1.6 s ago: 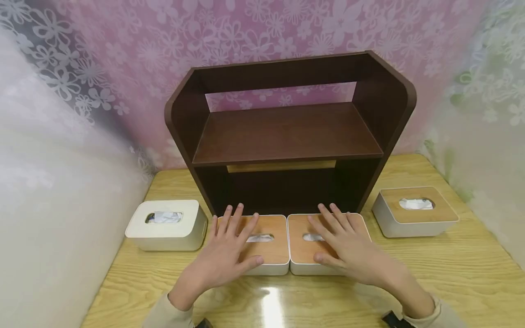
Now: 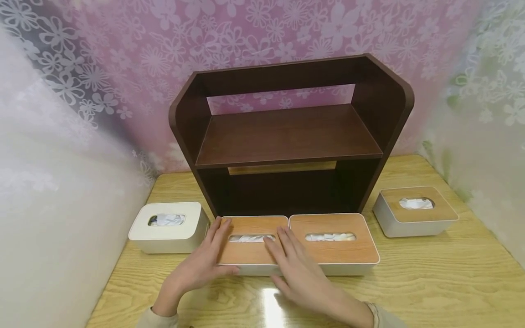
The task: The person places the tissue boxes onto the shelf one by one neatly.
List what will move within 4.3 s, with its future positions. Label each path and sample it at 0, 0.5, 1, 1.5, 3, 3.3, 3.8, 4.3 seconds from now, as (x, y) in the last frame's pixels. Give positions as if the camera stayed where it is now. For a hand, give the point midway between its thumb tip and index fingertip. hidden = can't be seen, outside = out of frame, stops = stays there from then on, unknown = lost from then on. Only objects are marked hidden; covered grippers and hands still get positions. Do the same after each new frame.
small wooden-lid tissue box: (253, 244) (251, 243) (248, 240) (246, 238) (250, 224) (255, 218) (257, 210) (256, 205)
left hand: (242, 242) (239, 240) (228, 238) (224, 238) (230, 223) (236, 218) (239, 211) (238, 207)
right hand: (275, 253) (276, 244) (270, 244) (267, 249) (284, 228) (289, 221) (290, 212) (288, 208)

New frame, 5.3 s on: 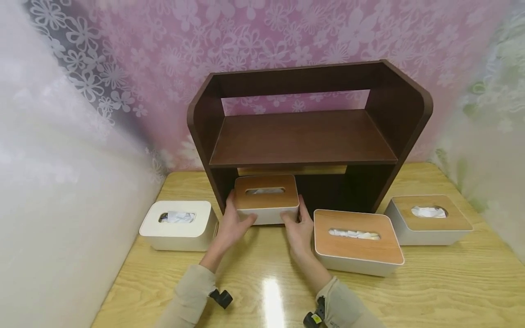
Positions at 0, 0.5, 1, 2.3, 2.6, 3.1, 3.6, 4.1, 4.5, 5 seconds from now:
left hand: (250, 201) (250, 199) (249, 200) (277, 216) (290, 222) (306, 228) (322, 235) (328, 238) stops
right hand: (298, 203) (297, 201) (296, 201) (331, 211) (351, 213) (378, 220) (401, 238) (391, 244) stops

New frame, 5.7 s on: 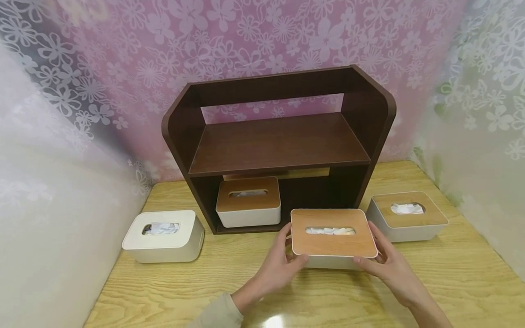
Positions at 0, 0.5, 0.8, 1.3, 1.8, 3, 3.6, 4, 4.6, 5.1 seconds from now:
large wooden-lid tissue box: (332, 238) (323, 228) (322, 224) (321, 222) (320, 221) (317, 211) (315, 204) stops
left hand: (305, 236) (297, 228) (297, 223) (296, 221) (295, 220) (294, 229) (296, 226) (296, 223) (295, 225) (289, 231)
right hand: (366, 237) (358, 228) (357, 222) (357, 221) (356, 221) (354, 223) (348, 221) (346, 219) (347, 221) (333, 226)

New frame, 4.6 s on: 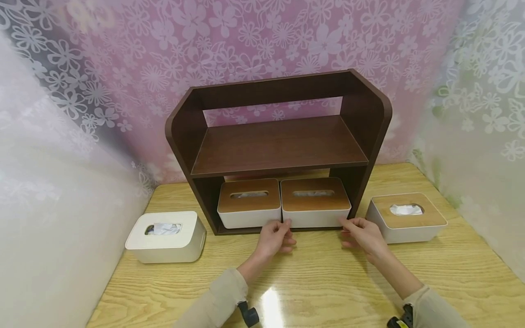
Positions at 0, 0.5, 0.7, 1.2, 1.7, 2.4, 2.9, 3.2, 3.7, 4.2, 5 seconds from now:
left hand: (295, 226) (289, 232) (282, 233) (259, 233) (224, 230) (172, 229) (142, 230) (137, 237) (143, 240) stops
right hand: (346, 221) (333, 227) (326, 230) (297, 239) (258, 246) (222, 256) (210, 249) (205, 246) (201, 238) (196, 234) (198, 234)

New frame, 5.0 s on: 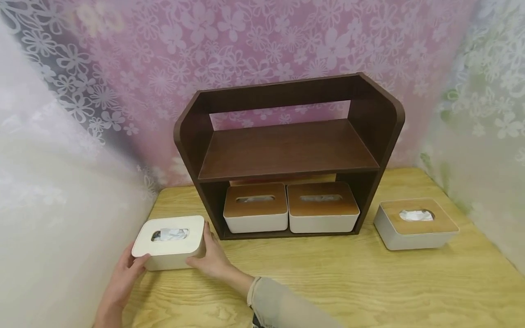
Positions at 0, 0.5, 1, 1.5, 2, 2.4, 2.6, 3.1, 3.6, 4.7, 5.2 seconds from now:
all-white tissue box: (170, 241) (164, 243) (159, 238) (159, 233) (170, 228) (185, 216) (195, 206) (218, 185) (231, 174) (232, 162) (233, 157)
left hand: (151, 244) (143, 248) (135, 245) (131, 243) (141, 242) (154, 232) (162, 225) (185, 204) (197, 191) (198, 179) (201, 176)
right hand: (204, 238) (201, 239) (199, 234) (204, 228) (220, 226) (237, 217) (249, 209) (269, 189) (279, 178) (279, 161) (279, 158)

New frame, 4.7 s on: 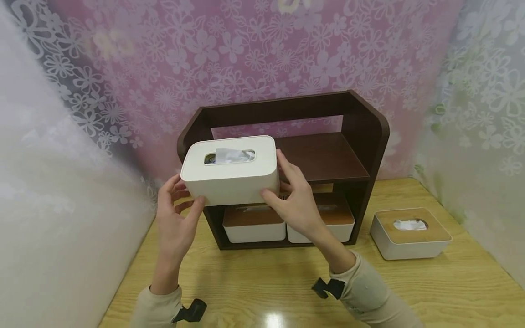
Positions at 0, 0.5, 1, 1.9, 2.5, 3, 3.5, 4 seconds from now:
all-white tissue box: (231, 170) (232, 166) (232, 160) (234, 152) (235, 146) (236, 143) stops
left hand: (199, 186) (202, 184) (204, 180) (211, 171) (219, 169) (223, 166) (224, 166) (242, 178)
right hand: (275, 170) (274, 166) (275, 161) (275, 151) (275, 144) (274, 140) (277, 140) (286, 156)

